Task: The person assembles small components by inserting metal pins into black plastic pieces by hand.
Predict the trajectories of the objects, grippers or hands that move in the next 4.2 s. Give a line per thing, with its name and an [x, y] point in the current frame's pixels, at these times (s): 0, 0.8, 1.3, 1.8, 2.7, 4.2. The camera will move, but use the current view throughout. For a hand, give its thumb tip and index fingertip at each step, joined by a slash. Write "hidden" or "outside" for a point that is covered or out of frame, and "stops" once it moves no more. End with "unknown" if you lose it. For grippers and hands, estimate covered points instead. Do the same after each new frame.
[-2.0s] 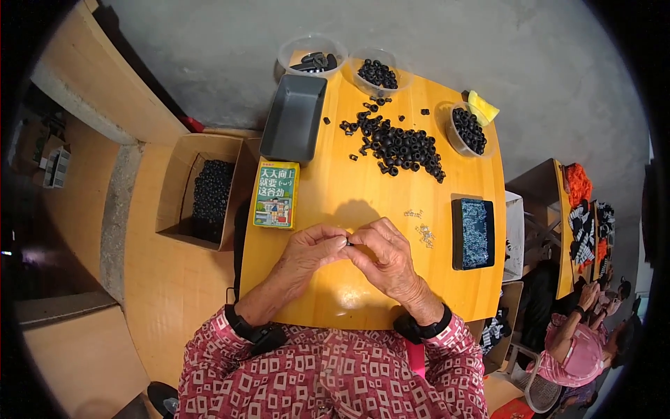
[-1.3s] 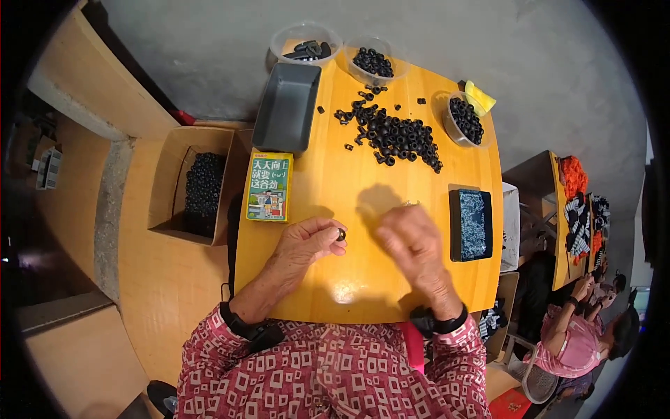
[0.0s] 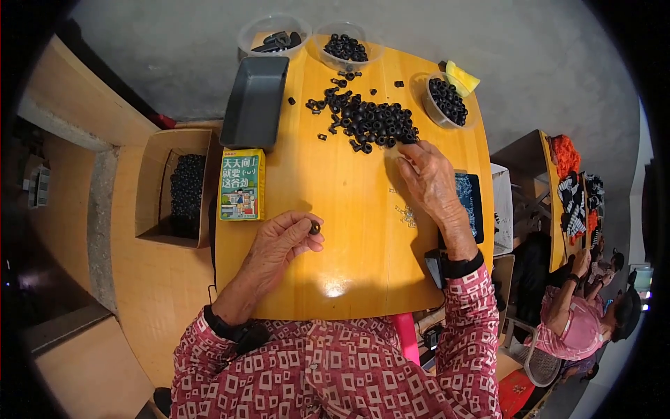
round black plastic shell: [314, 227] [318, 228] [320, 223] [323, 225] [327, 222] hidden
left hand: [304, 220]/[316, 221] [310, 225]/[319, 223] [311, 222]/[321, 219] [314, 224]/[325, 219] [318, 223]/[327, 215] [300, 226]/[305, 216]
right hand: [402, 161]/[404, 152] [386, 152]/[388, 147] [397, 161]/[395, 155] [384, 178]/[381, 171] [336, 234]/[332, 223] [315, 239]/[318, 227]

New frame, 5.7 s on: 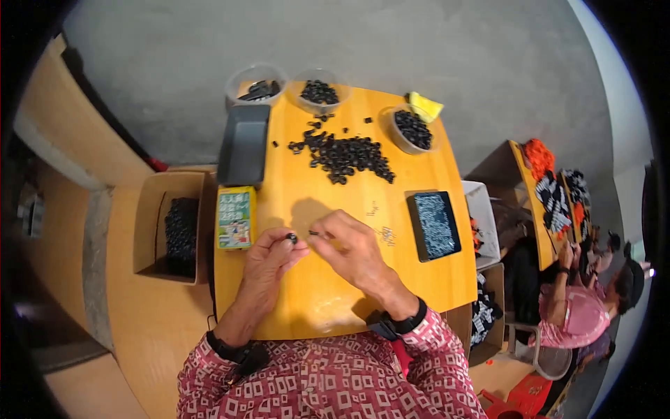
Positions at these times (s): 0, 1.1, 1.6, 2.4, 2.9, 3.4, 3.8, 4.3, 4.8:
round black plastic shell: [291, 239] [306, 238] [311, 243] [325, 254] stops
small black plastic ring insert: [313, 233] [315, 248] [318, 253] [333, 251] stops
left hand: [288, 243]/[289, 234] [305, 245]/[304, 234] [309, 249]/[310, 238] [320, 260]/[328, 250] stops
right hand: [316, 238]/[317, 230] [316, 255]/[316, 246] [320, 260]/[321, 249] [333, 259]/[334, 245] stops

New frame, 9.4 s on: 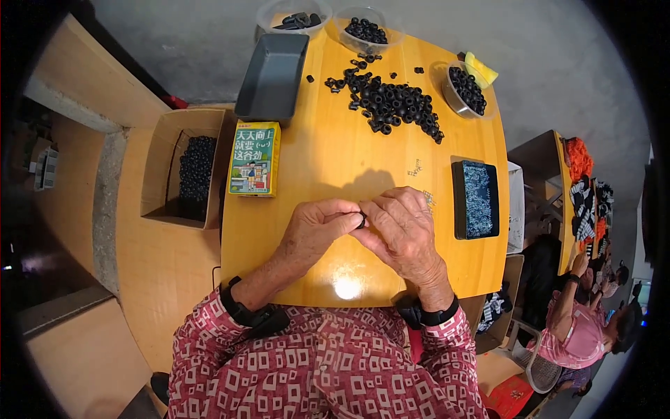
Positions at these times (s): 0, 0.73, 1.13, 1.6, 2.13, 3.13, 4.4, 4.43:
left hand: [354, 219]/[362, 215] [363, 216]/[368, 213] [362, 213]/[368, 213] [360, 212]/[366, 217] [359, 213]/[364, 208] [355, 219]/[359, 213] [350, 193]/[360, 195] [350, 192]/[360, 195]

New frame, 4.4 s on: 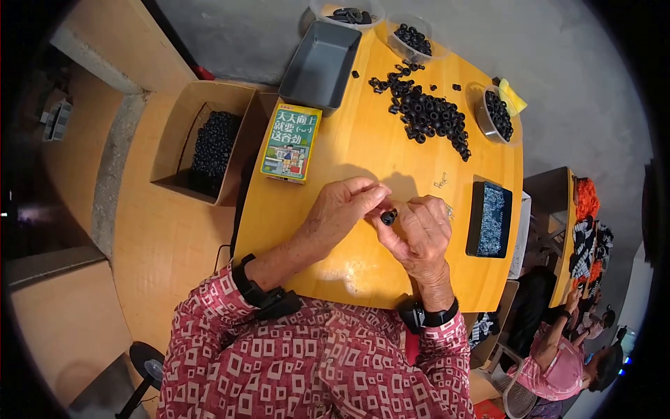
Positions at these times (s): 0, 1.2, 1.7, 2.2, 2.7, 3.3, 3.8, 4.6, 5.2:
round black plastic shell: [387, 218] [401, 218] [405, 213] [424, 216] [412, 213] [413, 223] [409, 223] [415, 224] [408, 226]
small black plastic ring insert: [394, 212] [410, 214] [415, 210] [430, 213] [416, 212] [420, 218] [417, 220] [421, 222] [412, 222]
left hand: [380, 192]/[387, 196] [393, 205]/[394, 211] [395, 195]/[398, 196] [417, 218]/[422, 210] [406, 217]/[411, 211] [405, 216]/[406, 220] [406, 208]/[403, 216] [407, 225]/[412, 216] [402, 225]/[406, 217]
right hand: [383, 216]/[395, 206] [388, 215]/[407, 202] [391, 209]/[410, 198] [411, 213]/[434, 197] [400, 216]/[423, 195] [407, 219]/[425, 208] [400, 220]/[418, 212] [405, 223]/[423, 208] [395, 227]/[414, 204]

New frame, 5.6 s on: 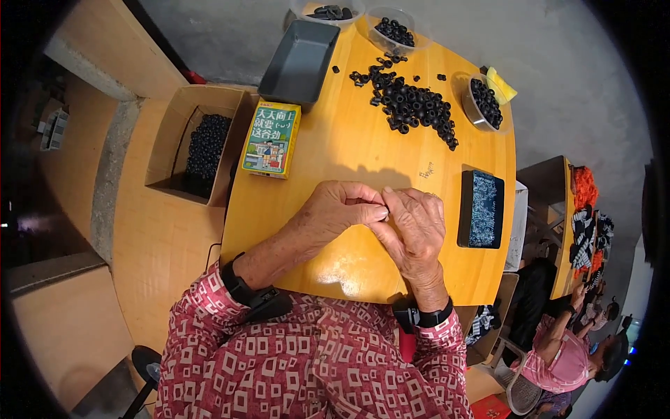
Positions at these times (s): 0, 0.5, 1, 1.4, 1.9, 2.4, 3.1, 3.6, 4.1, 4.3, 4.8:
round black plastic shell: [384, 214] [387, 211] [385, 212] [402, 220] [423, 229] [409, 234] [391, 241] [388, 239] [385, 235] [384, 231] [381, 221]
small black plastic ring insert: [395, 210] [395, 207] [393, 208] [412, 215] [434, 225] [418, 231] [397, 238] [394, 234] [392, 231] [390, 227] [386, 216]
left hand: [380, 212]/[385, 209] [377, 206]/[382, 205] [375, 205]/[379, 207] [382, 209]/[390, 210] [395, 227]/[409, 218] [373, 243]/[410, 241] [384, 248]/[385, 216] [381, 248]/[383, 195] [379, 223]/[378, 189] [389, 203]/[397, 194] [368, 215]/[377, 209]
right hand: [371, 222]/[387, 192] [379, 216]/[396, 196] [378, 214]/[393, 198] [387, 216]/[409, 201] [408, 227]/[437, 217] [400, 241]/[420, 232] [386, 244]/[403, 231] [383, 241]/[397, 227] [379, 236]/[393, 226] [358, 239]/[370, 228] [375, 222]/[387, 207]

